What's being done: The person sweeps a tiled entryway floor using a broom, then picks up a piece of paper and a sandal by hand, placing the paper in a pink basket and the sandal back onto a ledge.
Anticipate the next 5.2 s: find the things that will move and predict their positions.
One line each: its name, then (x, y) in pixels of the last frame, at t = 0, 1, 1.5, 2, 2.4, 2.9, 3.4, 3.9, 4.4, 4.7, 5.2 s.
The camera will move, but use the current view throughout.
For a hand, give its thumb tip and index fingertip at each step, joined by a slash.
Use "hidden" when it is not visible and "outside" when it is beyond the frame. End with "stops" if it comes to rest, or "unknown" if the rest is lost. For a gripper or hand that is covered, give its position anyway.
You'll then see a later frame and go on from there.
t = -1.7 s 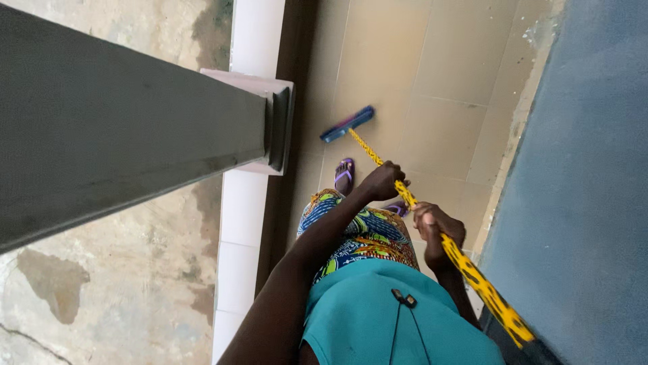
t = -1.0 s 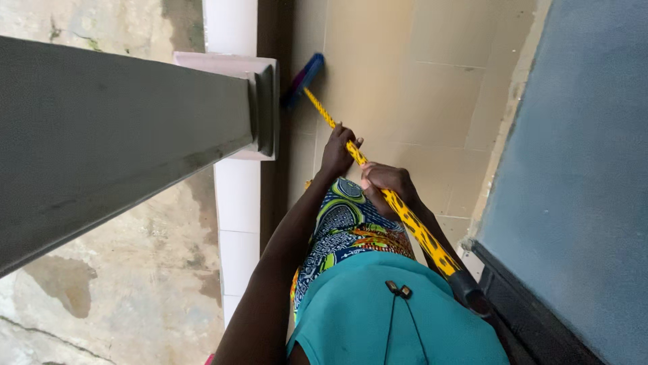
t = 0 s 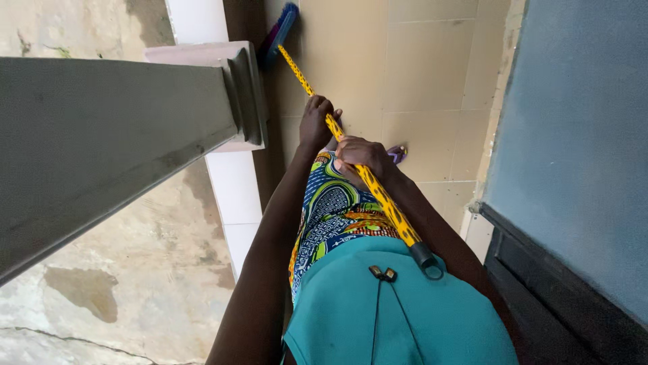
broom with yellow patterned handle and blue head: (334, 128) (348, 141) (363, 146) (368, 165) (348, 167) (371, 160) (367, 186) (379, 175) (381, 182) (359, 173) (356, 186)
left hand: (340, 112)/(332, 111) (353, 126)/(343, 128) (367, 136)/(358, 139) (366, 162)/(360, 159) (355, 156)/(348, 158) (377, 143)/(370, 149) (377, 167)/(370, 171) (383, 149)/(376, 155) (383, 158)/(376, 163) (365, 150)/(357, 152) (358, 164)/(352, 167)
right hand: (338, 162)/(348, 165) (359, 169)/(364, 176) (388, 171)/(391, 185) (387, 187)/(389, 193) (368, 184)/(373, 194) (399, 182)/(399, 194) (389, 222)/(391, 224) (403, 216)/(406, 224) (407, 214)/(409, 223) (378, 204)/(381, 212) (378, 215)/(375, 222)

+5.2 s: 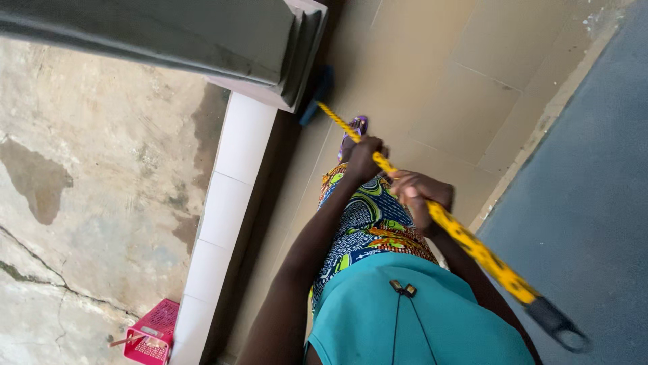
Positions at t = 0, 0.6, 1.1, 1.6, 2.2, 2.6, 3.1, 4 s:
broom with yellow patterned handle and blue head: (384, 164) (402, 183) (404, 163) (430, 169) (440, 192) (448, 167) (458, 218) (425, 211)
left hand: (386, 153)/(378, 155) (397, 179)/(393, 173) (402, 155)/(399, 147) (433, 153)/(420, 152) (445, 180)/(429, 179) (439, 157)/(442, 148) (455, 207)/(444, 202) (425, 197)/(415, 193)
right hand: (411, 185)/(400, 194) (435, 202)/(424, 206) (426, 182)/(416, 191) (461, 202)/(443, 200) (475, 214)/(456, 211) (467, 197)/(455, 197) (497, 250)/(476, 252) (450, 246)/(437, 242)

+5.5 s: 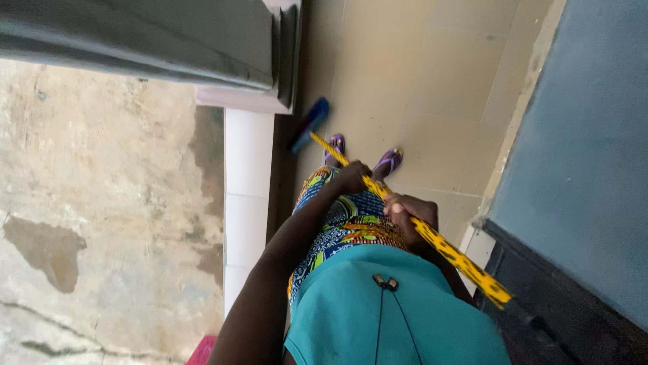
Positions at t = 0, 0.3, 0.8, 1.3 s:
broom with yellow patterned handle and blue head: (375, 188) (395, 177) (386, 183) (393, 155)
left hand: (373, 187)/(370, 180) (384, 172)/(384, 163) (381, 181)/(384, 171) (390, 142)/(385, 135)
right hand: (398, 205)/(390, 206) (436, 208)/(422, 211) (411, 199)/(401, 214) (415, 188)/(407, 196)

